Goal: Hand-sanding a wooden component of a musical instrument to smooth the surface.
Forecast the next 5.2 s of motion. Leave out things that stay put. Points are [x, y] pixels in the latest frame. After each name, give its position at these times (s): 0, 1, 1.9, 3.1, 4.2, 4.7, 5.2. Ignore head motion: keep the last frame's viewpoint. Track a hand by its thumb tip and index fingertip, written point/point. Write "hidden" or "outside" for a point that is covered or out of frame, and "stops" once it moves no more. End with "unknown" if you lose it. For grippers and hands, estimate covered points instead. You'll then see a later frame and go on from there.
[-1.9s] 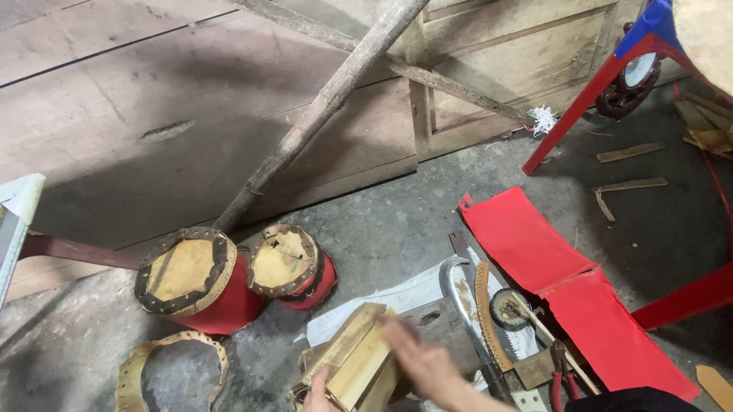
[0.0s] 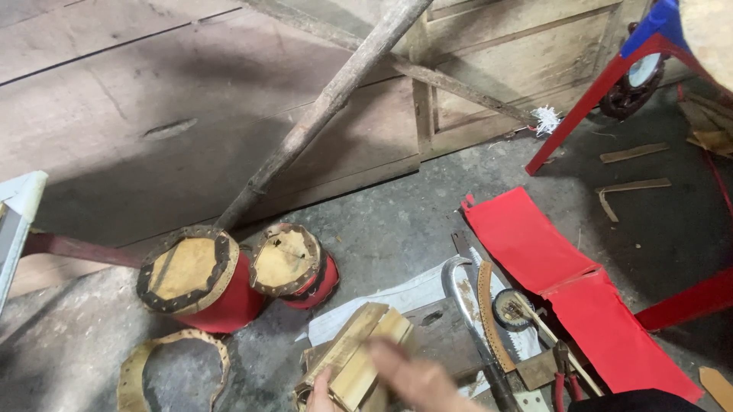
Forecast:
small piece of sandpaper: [384, 351] [392, 337] [397, 330] [388, 328] [364, 375] [372, 352] [358, 385]
left hand: [338, 376]/[330, 366] [327, 371]/[328, 366] [325, 363]/[337, 369] [328, 359]/[340, 350] [320, 361]/[349, 351] [318, 361]/[344, 349] [318, 359]/[343, 350]
right hand: [384, 356]/[368, 335] [393, 342]/[390, 334] [393, 339]/[378, 326] [395, 371]/[382, 318] [383, 383]/[366, 366] [375, 389]/[355, 352] outside/[346, 401]

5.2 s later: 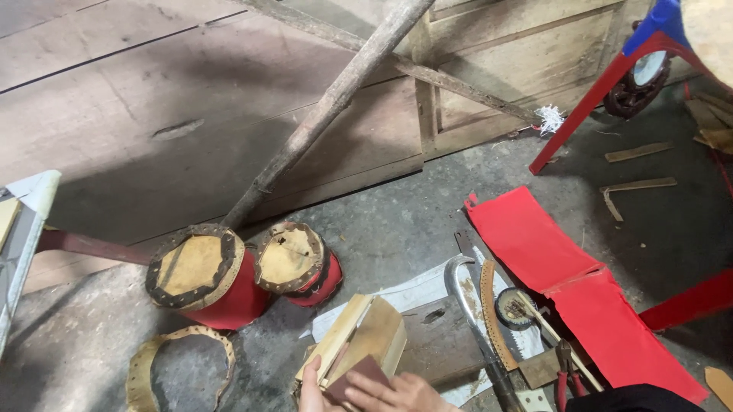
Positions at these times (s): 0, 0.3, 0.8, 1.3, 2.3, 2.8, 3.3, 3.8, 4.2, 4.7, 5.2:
small piece of sandpaper: [359, 379] [357, 377] [357, 377] [358, 380] [401, 314] [404, 314] [380, 335] [358, 376] [380, 329] [363, 367] [357, 390]
left hand: [319, 354]/[345, 346] [318, 357]/[349, 358] [313, 359]/[336, 362] [310, 360]/[334, 354] [311, 359]/[335, 350] [317, 356]/[341, 348] [318, 357]/[342, 350] [319, 358]/[344, 354] [316, 357]/[343, 348] [312, 355]/[339, 348] [311, 354]/[335, 351]
right hand: outside/[346, 395] [366, 411]/[346, 386] [372, 385]/[344, 376] [352, 360]/[340, 389] [422, 337]/[377, 324] [433, 349]/[384, 318] [421, 365]/[374, 332] [368, 385]/[339, 357] [413, 359]/[364, 334] [425, 357]/[377, 330] [359, 351]/[376, 347]

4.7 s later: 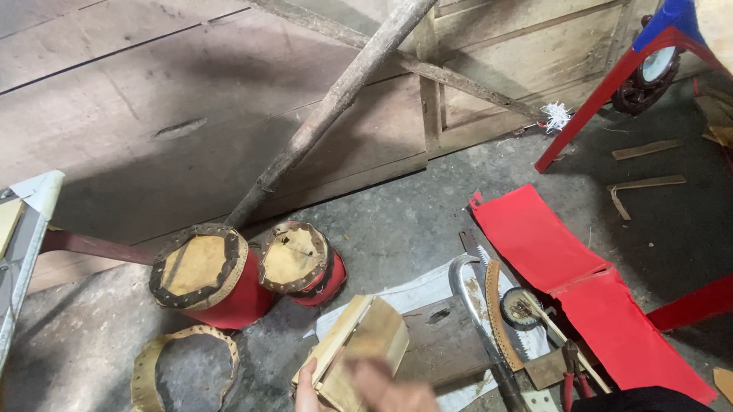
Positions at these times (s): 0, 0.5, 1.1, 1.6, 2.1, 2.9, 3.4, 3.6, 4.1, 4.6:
faceted wooden drum shell: [356, 350] [357, 351] [353, 355] [364, 362] [362, 360] [367, 357] [367, 357] [365, 362] stops
small piece of sandpaper: [368, 371] [361, 395] [399, 315] [392, 342] [400, 332] [366, 385] [365, 382] [409, 319] [413, 319] [402, 332]
left hand: [316, 359]/[342, 351] [314, 357]/[339, 354] [350, 365]/[345, 369] [339, 360]/[356, 356] [336, 353]/[352, 351] [342, 358]/[348, 381] [344, 363]/[345, 370] [365, 395]/[341, 352] [362, 385]/[340, 350] [343, 355]/[334, 354]
right hand: [430, 360]/[381, 333] [363, 355]/[380, 351] [436, 361]/[392, 316] [422, 363]/[378, 342] [395, 340]/[383, 322] [341, 395]/[347, 379] [369, 406]/[345, 381] [405, 335]/[402, 341] [425, 347]/[399, 321] [427, 373]/[384, 335]

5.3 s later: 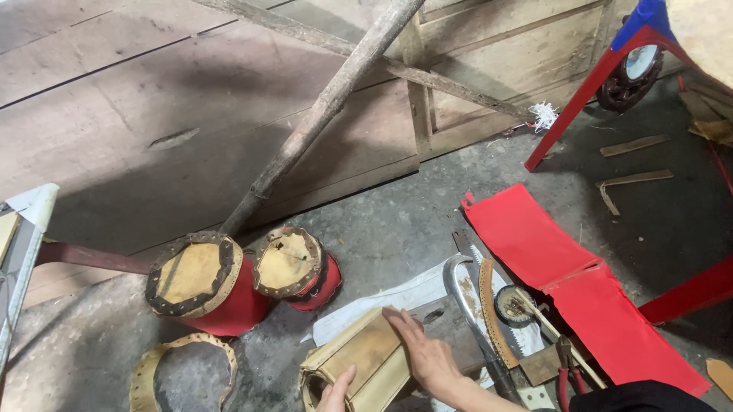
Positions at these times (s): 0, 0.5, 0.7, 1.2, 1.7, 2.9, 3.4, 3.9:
small piece of sandpaper: [400, 317] [352, 385] [350, 387] [380, 350] [380, 354] [405, 319] [400, 315] [409, 322]
left hand: [371, 400]/[355, 367] [325, 358]/[359, 369] [325, 361]/[359, 366] [317, 363]/[341, 356] [321, 361]/[347, 358] [323, 360]/[348, 359] [344, 384]/[334, 361] [344, 391]/[346, 375]
right hand: [426, 350]/[393, 314] [371, 398]/[346, 384] [369, 399]/[346, 383] [394, 377]/[360, 345] [407, 381]/[370, 344] [440, 357]/[382, 316] [411, 344]/[399, 298] [413, 327]/[404, 316]

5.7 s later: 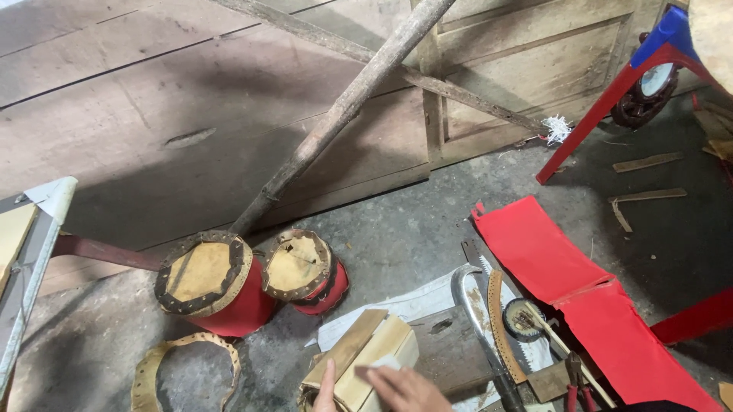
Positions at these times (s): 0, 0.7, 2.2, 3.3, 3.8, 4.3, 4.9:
small piece of sandpaper: [380, 368] [403, 332] [379, 364] [369, 389] [419, 323] [407, 339] [402, 326]
left hand: [342, 384]/[329, 362] [365, 387]/[333, 362] [336, 368]/[341, 359] [345, 394]/[337, 368] [353, 392]/[348, 380] [368, 393]/[344, 363] [342, 390]/[339, 376]
right hand: outside/[372, 371] [436, 388]/[393, 328] outside/[358, 358] [370, 406]/[359, 377] [428, 345]/[422, 315] [430, 374]/[398, 335] [413, 349]/[399, 318]

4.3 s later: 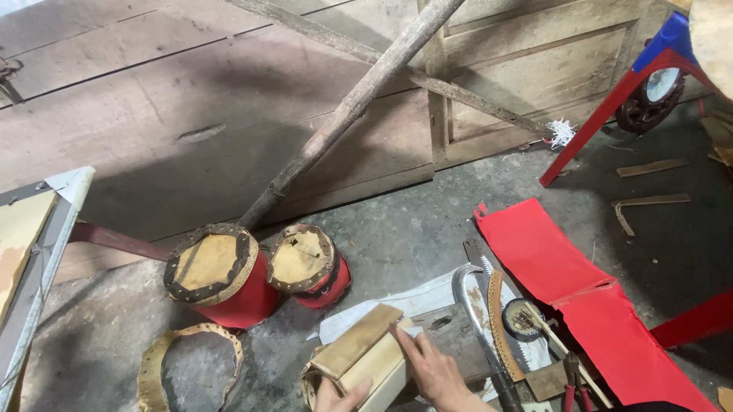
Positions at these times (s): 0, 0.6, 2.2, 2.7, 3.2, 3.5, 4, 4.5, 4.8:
small piece of sandpaper: [407, 331] [402, 316] [406, 320] [410, 315] [407, 320] [369, 360] [385, 334] [364, 362] [385, 320]
left hand: [367, 379]/[345, 351] [342, 376]/[340, 364] [358, 386]/[337, 362] [345, 382]/[337, 363] [346, 389]/[333, 363] [342, 384]/[325, 361] [337, 377]/[328, 364] [331, 367]/[323, 367] [337, 367]/[330, 362]
right hand: [428, 365]/[397, 327] [412, 339]/[398, 308] [405, 332]/[399, 311] [410, 317]/[407, 308] [412, 351]/[395, 312] [374, 378]/[363, 358] [383, 335]/[379, 359] [366, 383]/[357, 356] [380, 331]/[378, 323]

